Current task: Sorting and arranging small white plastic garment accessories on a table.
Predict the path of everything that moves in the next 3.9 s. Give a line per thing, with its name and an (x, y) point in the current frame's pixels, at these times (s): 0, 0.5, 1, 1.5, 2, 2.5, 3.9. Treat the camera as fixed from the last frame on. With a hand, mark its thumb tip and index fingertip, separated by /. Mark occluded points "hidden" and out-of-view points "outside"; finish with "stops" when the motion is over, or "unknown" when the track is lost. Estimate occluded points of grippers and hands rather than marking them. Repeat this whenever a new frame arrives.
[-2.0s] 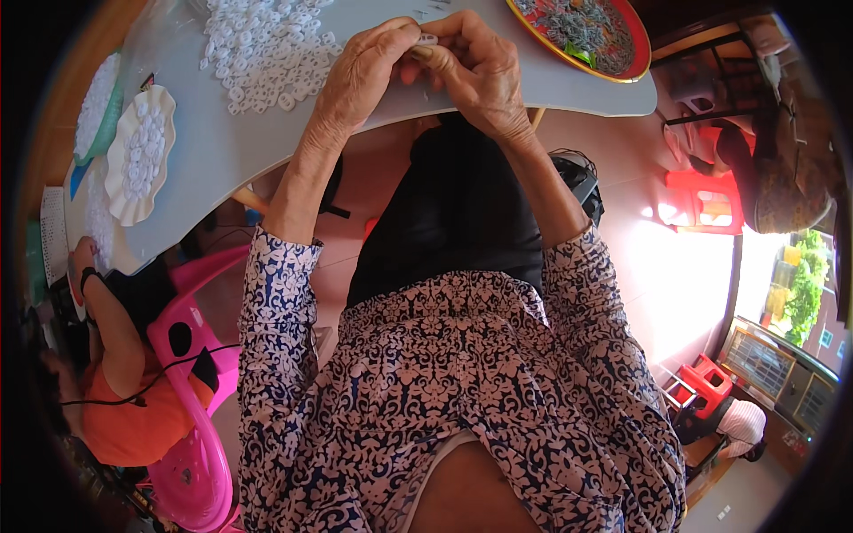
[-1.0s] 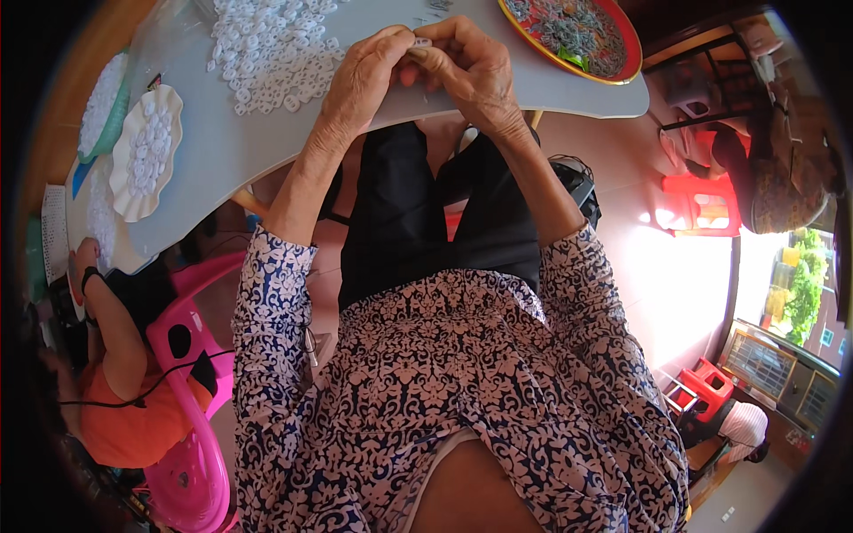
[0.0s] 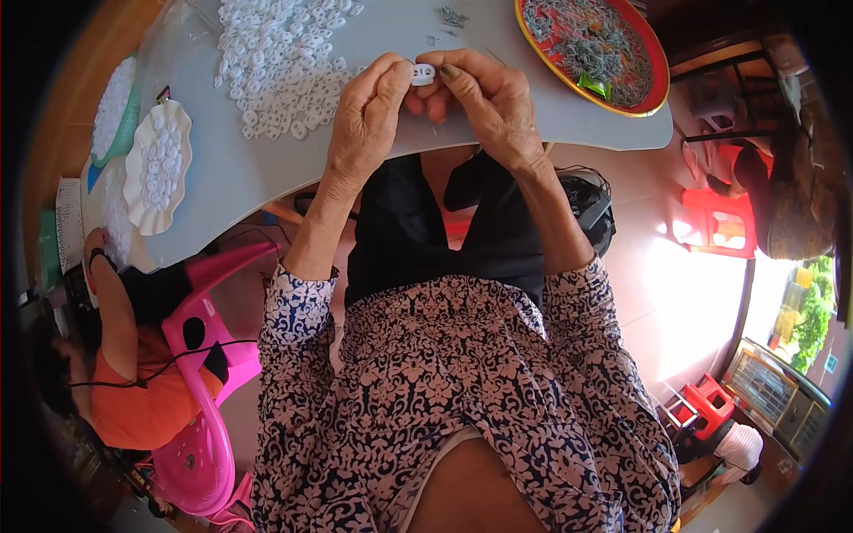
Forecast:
left hand: (410, 62)/(416, 87) (432, 88)/(435, 99) (430, 94)/(440, 109) (460, 105)/(463, 119) (461, 112)/(457, 121) (451, 105)/(449, 114) (410, 77)/(419, 87)
right hand: (441, 72)/(423, 65) (447, 73)/(448, 80) outside (340, 7)/(338, 3) (370, 26)/(368, 23) (365, 27)/(360, 27) (447, 30)/(451, 31)

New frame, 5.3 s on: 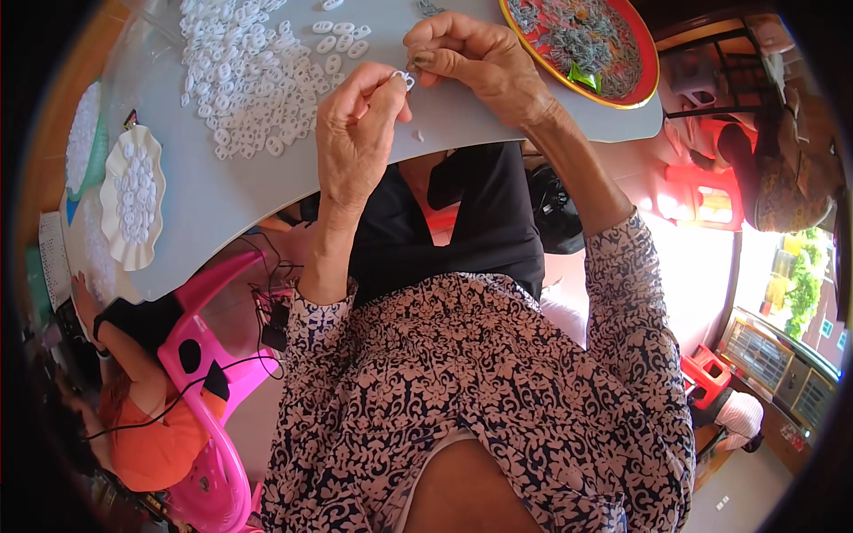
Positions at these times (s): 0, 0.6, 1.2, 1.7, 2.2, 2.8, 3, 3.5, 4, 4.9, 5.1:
white plastic oval cap: hidden hidden hidden hidden hidden hidden (384, 41) (393, 52) (398, 49) (404, 49) (409, 48)
left hand: (399, 81)/(401, 87) (402, 82)/(404, 90) (406, 82)/(405, 92) (406, 77)/(409, 79) (351, 69)/(356, 61) (356, 53)/(361, 38) (370, 44)/(384, 39) (385, 44)/(392, 60) (395, 51)/(394, 60) (394, 42)/(387, 56) (397, 47)/(397, 66)
right hand: (418, 57)/(409, 49) (418, 66)/(410, 51) (415, 65)/(413, 74) (415, 60)/(413, 69) (413, 64)/(411, 64) (411, 67)/(408, 64) (414, 62)/(407, 60) (415, 69)/(404, 39) (416, 71)/(402, 39) (419, 64)/(407, 40) (419, 61)/(411, 39)

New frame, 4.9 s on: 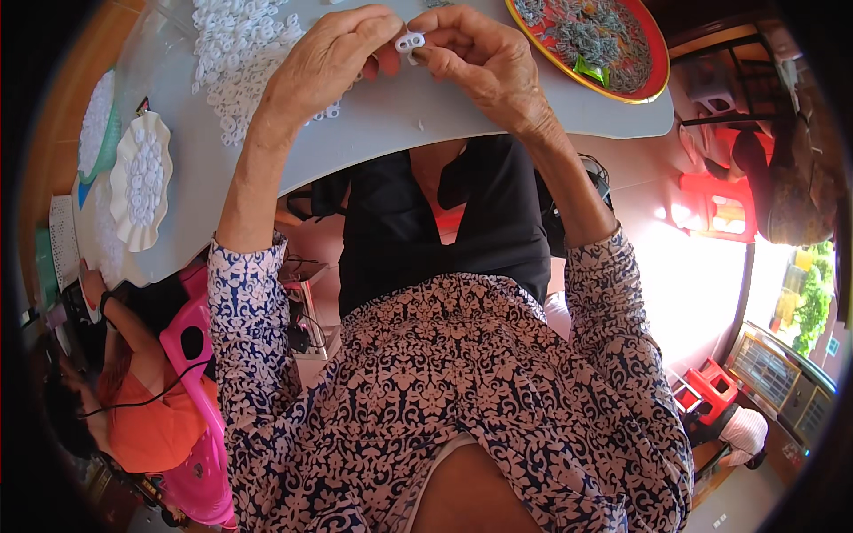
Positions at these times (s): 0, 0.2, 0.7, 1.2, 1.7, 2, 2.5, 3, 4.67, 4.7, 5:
white plastic oval cap: (409, 41) (413, 39) (419, 37) (414, 47) (420, 52) (422, 57) (423, 52) hidden hidden hidden hidden
left hand: (399, 33)/(394, 49) (401, 36)/(402, 58) (406, 34)/(410, 52) (396, 40)/(405, 59) (402, 43)/(410, 64) (403, 46)/(409, 68) (409, 43)/(412, 70) (407, 57)/(410, 70) (374, 37)/(393, 40) (376, 38)/(394, 41) (387, 45)/(400, 52)
right hand: (423, 55)/(413, 32) (423, 53)/(416, 31) (425, 53)/(418, 28) (408, 67)/(408, 41) (412, 70)/(427, 47) (415, 73)/(430, 54) (439, 37)/(419, 45) outside (407, 28)/(400, 28) (404, 32)/(399, 31) (412, 18)/(414, 19)

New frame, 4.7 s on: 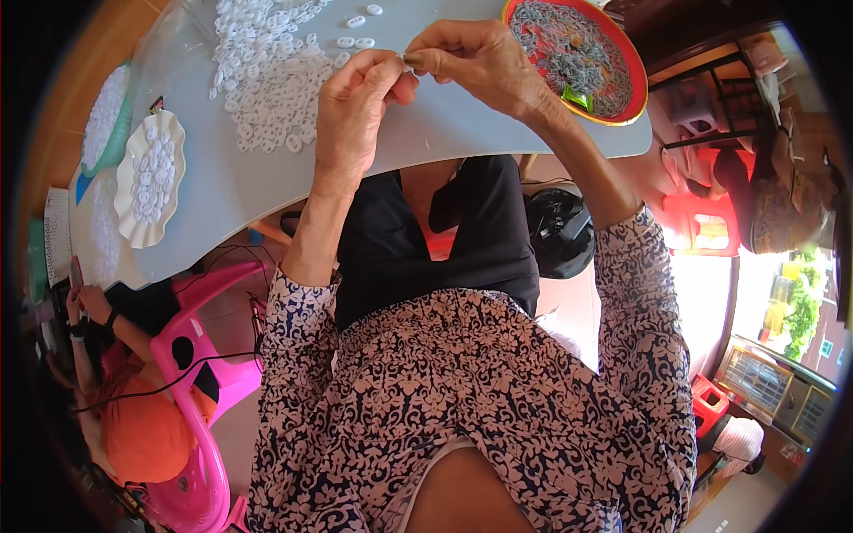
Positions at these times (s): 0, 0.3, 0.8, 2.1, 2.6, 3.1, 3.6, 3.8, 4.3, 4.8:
white plastic fastener base with holes: (405, 63) (407, 70) (405, 78) (406, 80) (404, 82) (410, 84) (415, 85) (416, 85) stops
left hand: (395, 61)/(410, 66) (404, 69)/(413, 76) (407, 81)/(413, 89) (401, 79)/(408, 84) (399, 80)/(407, 83) unknown
right hand: (420, 58)/(414, 57) (426, 46)/(426, 47) (438, 48)/(434, 43) (436, 69)/(432, 62) (421, 69)/(415, 69) (423, 74)/(416, 55) (427, 74)/(420, 63) (427, 73)/(420, 77) (431, 61)/(425, 74) (426, 68)/(425, 80)

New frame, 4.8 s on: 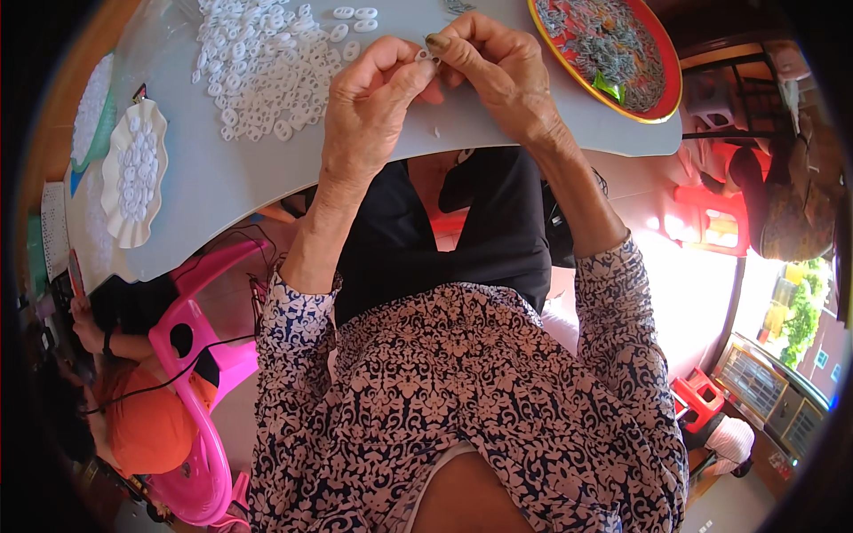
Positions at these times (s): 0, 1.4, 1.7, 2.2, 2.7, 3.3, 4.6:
white plastic fastener base with holes: (428, 57) (451, 26) (447, 27) (436, 46) (437, 49) stops
white plastic oval cap: hidden (411, 31) (421, 30) (413, 25) (425, 27) (431, 29) (436, 46)
left hand: (431, 63)/(435, 68) (398, 26)/(417, 28) (410, 32)/(425, 29) (402, 21)/(419, 26) (414, 25)/(422, 31) (423, 28)/(417, 51) (418, 35)/(417, 64)
right hand: (434, 42)/(433, 56) (464, 21)/(443, 24) (462, 23)/(442, 26) (443, 38)/(438, 21) (441, 47)/(440, 19) (446, 40)/(436, 17) (424, 64)/(436, 43)

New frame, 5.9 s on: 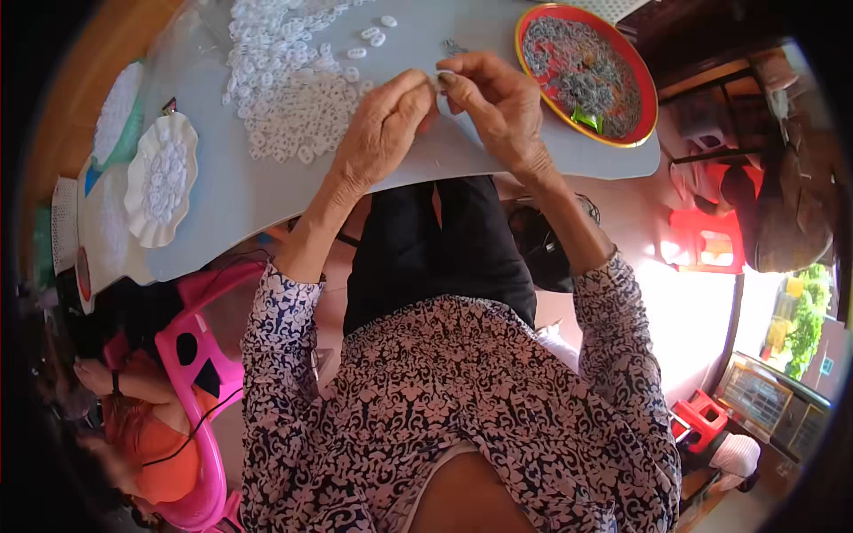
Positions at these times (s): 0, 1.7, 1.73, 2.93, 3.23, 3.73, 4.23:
left hand: (424, 85)/(420, 104) (463, 159)/(444, 160) (463, 159)/(444, 159) (386, 111)/(388, 138) (348, 86)/(358, 94) (388, 89)/(395, 91) (398, 91)/(410, 104)
right hand: (449, 72)/(442, 67) (383, 92)/(382, 90) (384, 92)/(384, 90) (388, 88)/(396, 85) (395, 87)/(387, 82) (413, 91)/(406, 98) (420, 92)/(415, 90)

